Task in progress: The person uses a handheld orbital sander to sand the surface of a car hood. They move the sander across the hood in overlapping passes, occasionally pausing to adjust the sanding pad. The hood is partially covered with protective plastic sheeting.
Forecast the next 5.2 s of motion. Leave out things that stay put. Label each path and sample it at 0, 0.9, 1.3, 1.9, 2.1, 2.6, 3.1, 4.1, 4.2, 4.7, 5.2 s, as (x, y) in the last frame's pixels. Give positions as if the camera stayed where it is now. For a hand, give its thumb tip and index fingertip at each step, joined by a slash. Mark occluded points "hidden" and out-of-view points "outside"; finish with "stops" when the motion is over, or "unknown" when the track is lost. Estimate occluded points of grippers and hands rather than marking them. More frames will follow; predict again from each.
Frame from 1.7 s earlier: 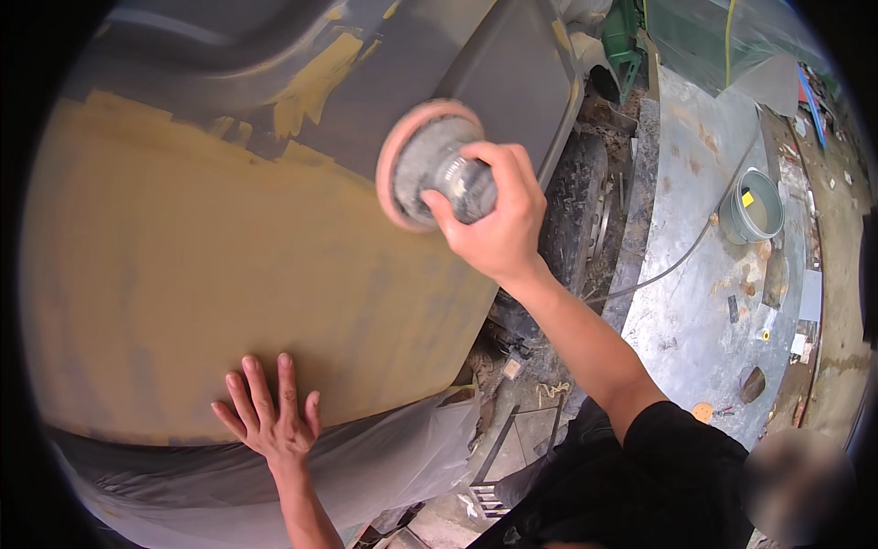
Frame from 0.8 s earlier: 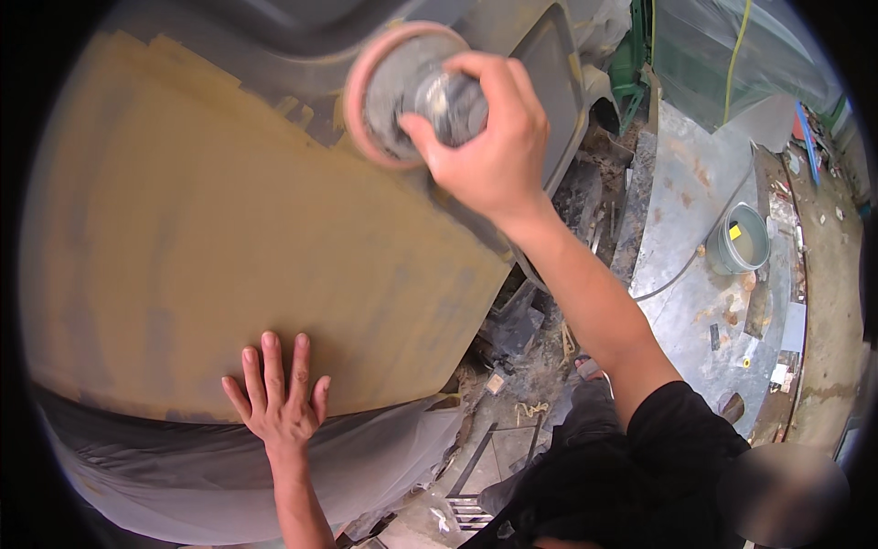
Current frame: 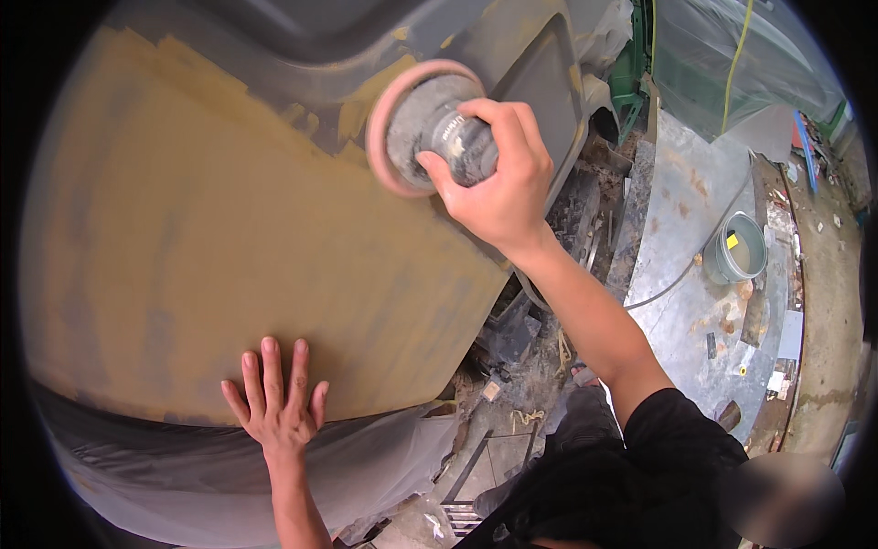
orbital sander with pink pad: (432, 130) (392, 94) (391, 113) (411, 108) (412, 82) (436, 70) (387, 108) (478, 66) (459, 79) (435, 96) (443, 102)
right hand: (432, 160)/(462, 113) (387, 128)/(416, 71) (391, 141)/(415, 83) (408, 137)/(434, 82) (408, 105)/(441, 51) (426, 91)/(462, 44) (393, 119)/(423, 66) (469, 76)/(506, 39) (453, 90)/(489, 49) (430, 111)/(465, 68) (437, 120)/(473, 75)

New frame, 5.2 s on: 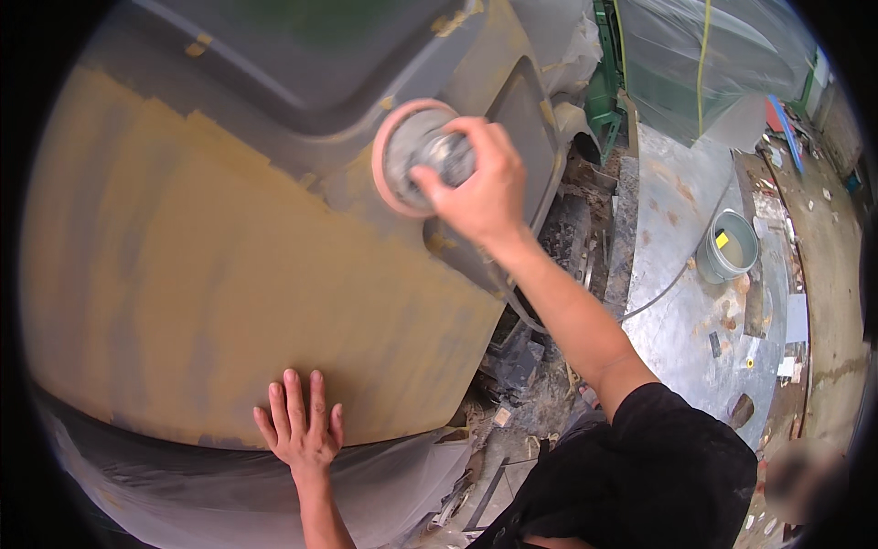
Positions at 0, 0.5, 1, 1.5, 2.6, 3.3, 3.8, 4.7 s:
orbital sander with pink pad: (427, 155) (379, 162) (297, 101) (331, 134) (303, 113) (258, 81) (282, 103) (239, 73)
right hand: (423, 170)/(450, 129) (379, 188)/(397, 139) (306, 125)/(319, 66) (336, 157)/(348, 102) (310, 138)/(315, 78) (267, 99)/(269, 37) (291, 128)/(290, 68) (247, 86)/(251, 27)

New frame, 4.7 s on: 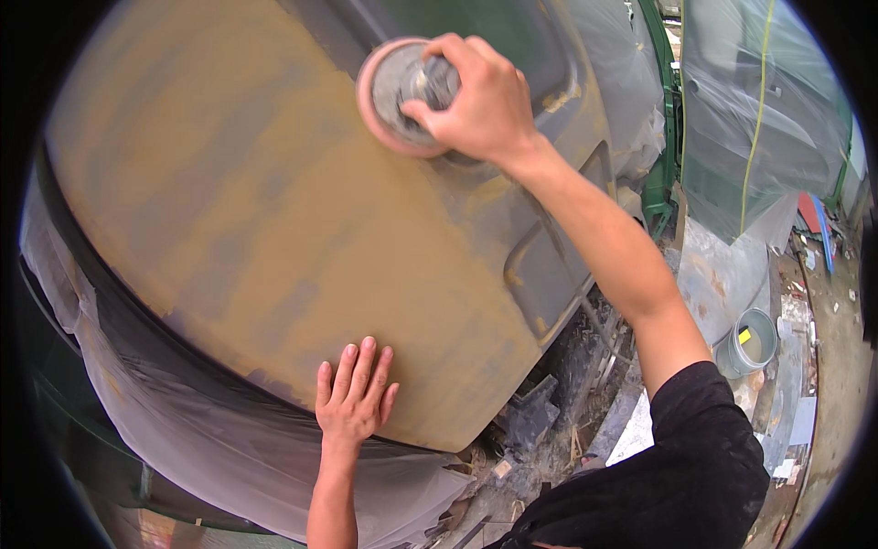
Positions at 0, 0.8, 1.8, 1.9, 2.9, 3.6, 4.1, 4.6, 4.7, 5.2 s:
orbital sander with pink pad: (413, 92) (371, 42) (352, 15) (352, 17) (352, 17) outside outside (351, 9) (361, 18) (407, 77)
right hand: (415, 105)/(432, 61) (377, 45)/(392, 1) outside outside (363, 4)/outside outside outside outside (361, 14)/outside (409, 87)/(426, 42)

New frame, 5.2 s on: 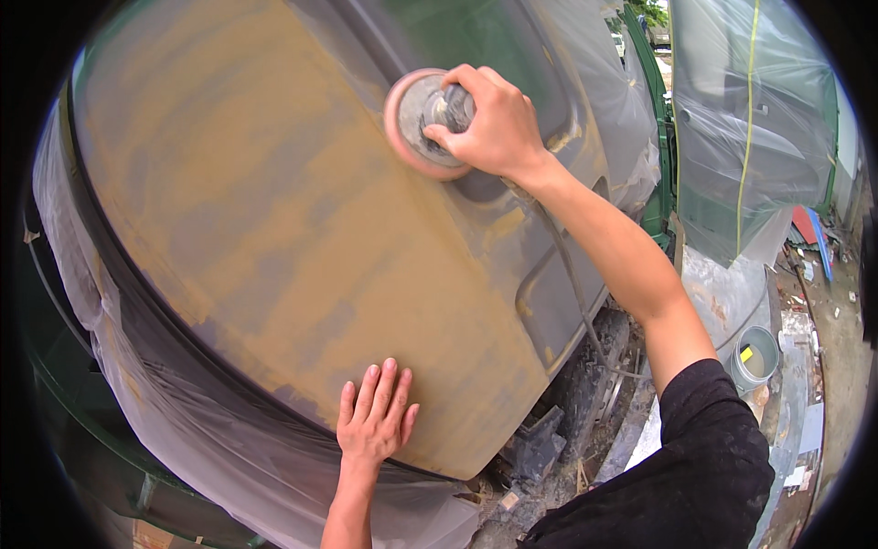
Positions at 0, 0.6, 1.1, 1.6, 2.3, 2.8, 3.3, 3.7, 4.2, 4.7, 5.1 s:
orbital sander with pink pad: (432, 119) (413, 107) (488, 216) (465, 155) (473, 177) (439, 303) (338, 316) (220, 309) (284, 362) (313, 396) (215, 336)
black air hose: (604, 360) (604, 360) (604, 360) (604, 360) (604, 360) (604, 360) (604, 360) (604, 360) (604, 360) (604, 360) (595, 406)
left hand: (409, 402)/(403, 371) (405, 401)/(401, 370) (398, 400)/(398, 370) (398, 398)/(399, 369) (396, 401)/(396, 371) (375, 405)/(345, 385) (425, 433)/(396, 417) (427, 445)/(388, 429) (425, 451)/(387, 427) (413, 460)/(365, 409) (597, 393)/(626, 363)
right hand: (434, 129)/(449, 88) (417, 108)/(434, 69) (486, 231)/(501, 196) (464, 166)/(481, 129) (472, 196)/(489, 160) (451, 308)/(460, 274) (363, 326)/(342, 296) (247, 309)/(201, 293) (325, 378)/(279, 386) (351, 413)/(315, 416) (209, 326)/(161, 311)

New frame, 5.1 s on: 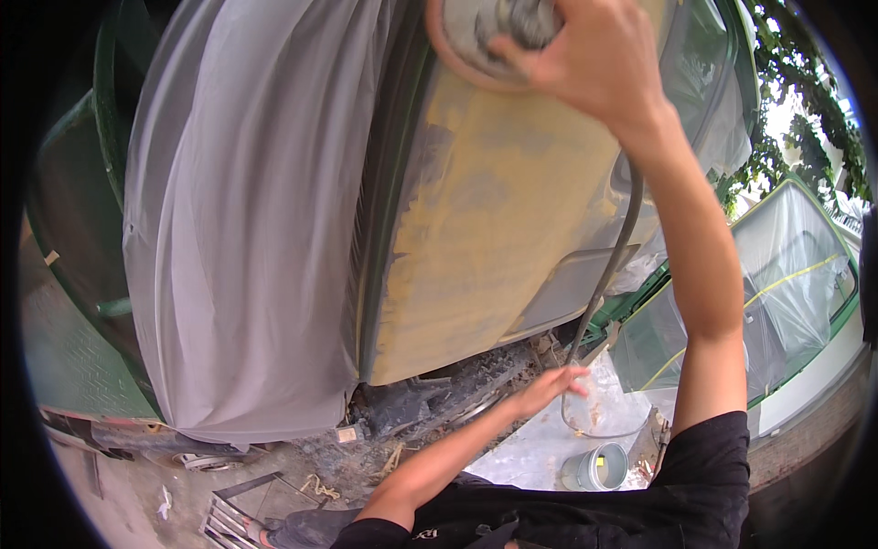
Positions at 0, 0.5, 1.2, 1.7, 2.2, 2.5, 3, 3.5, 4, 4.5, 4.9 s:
orbital sander with pink pad: (501, 30) (426, 213) (432, 184) (418, 289) (418, 319) (415, 255) (412, 279) (414, 303) (405, 300) (419, 292) (404, 366)
black air hose: (567, 377) (538, 356) (540, 389) (491, 398) (513, 352) (467, 362) (468, 371) (463, 390) (453, 391) (464, 378) (486, 376)
left hand: (569, 370)/(588, 367) (547, 346)/(539, 317) (538, 398)/(544, 392) (487, 405)/(450, 379) (477, 377)/(446, 350) (508, 349)/(427, 309) (510, 357)/(433, 323) (501, 376)/(432, 343) (489, 383)/(423, 351) (507, 370)/(439, 332) (458, 413)/(426, 392)
right hand: (513, 22)/outside (441, 251)/(406, 232) (460, 221)/(427, 194) (430, 319)/(401, 311) (428, 352)/(408, 344) (432, 298)/(396, 282) (437, 318)/(405, 304) (430, 349)/(397, 336) (420, 354)/(392, 339) (434, 338)/(401, 322) (411, 396)/(391, 389)

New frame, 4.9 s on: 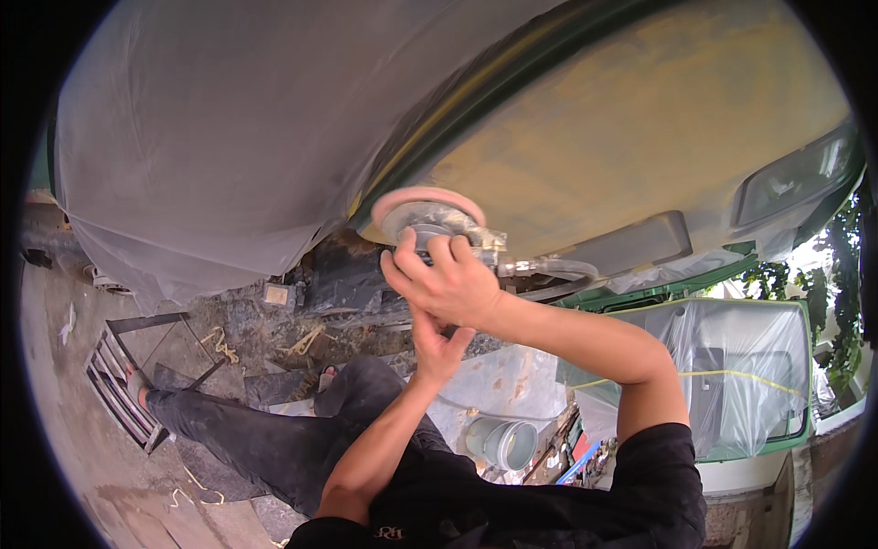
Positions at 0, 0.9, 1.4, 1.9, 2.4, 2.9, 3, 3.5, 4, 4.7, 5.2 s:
orbital sander with pink pad: (431, 228) (460, 206) (400, 242) (440, 188) (406, 210) (389, 242) (384, 241) (420, 210) (409, 212) (365, 258) (364, 244)
black air hose: (542, 294) (452, 353) (248, 390) (257, 386) (325, 440) (323, 455) (321, 454) (327, 447) (330, 453) (325, 448) (322, 450)
left hand: (470, 327)/(427, 280) (440, 359)/(381, 276) (233, 373)/(259, 387) (251, 377)/(267, 388) (261, 409)/(273, 419) (260, 412)/(269, 421) (259, 413)/(268, 422) (265, 416)/(273, 423) stops
right hand: (416, 276)/(397, 252) (430, 265)/(423, 237) (369, 249)/(407, 257) (401, 202)/(446, 205) (372, 223)/(413, 225) (360, 240)/(392, 246) (358, 240)/(389, 246) (387, 222)/(429, 227) (374, 224)/(418, 228) (345, 257)/(371, 265) (339, 250)/(369, 259)

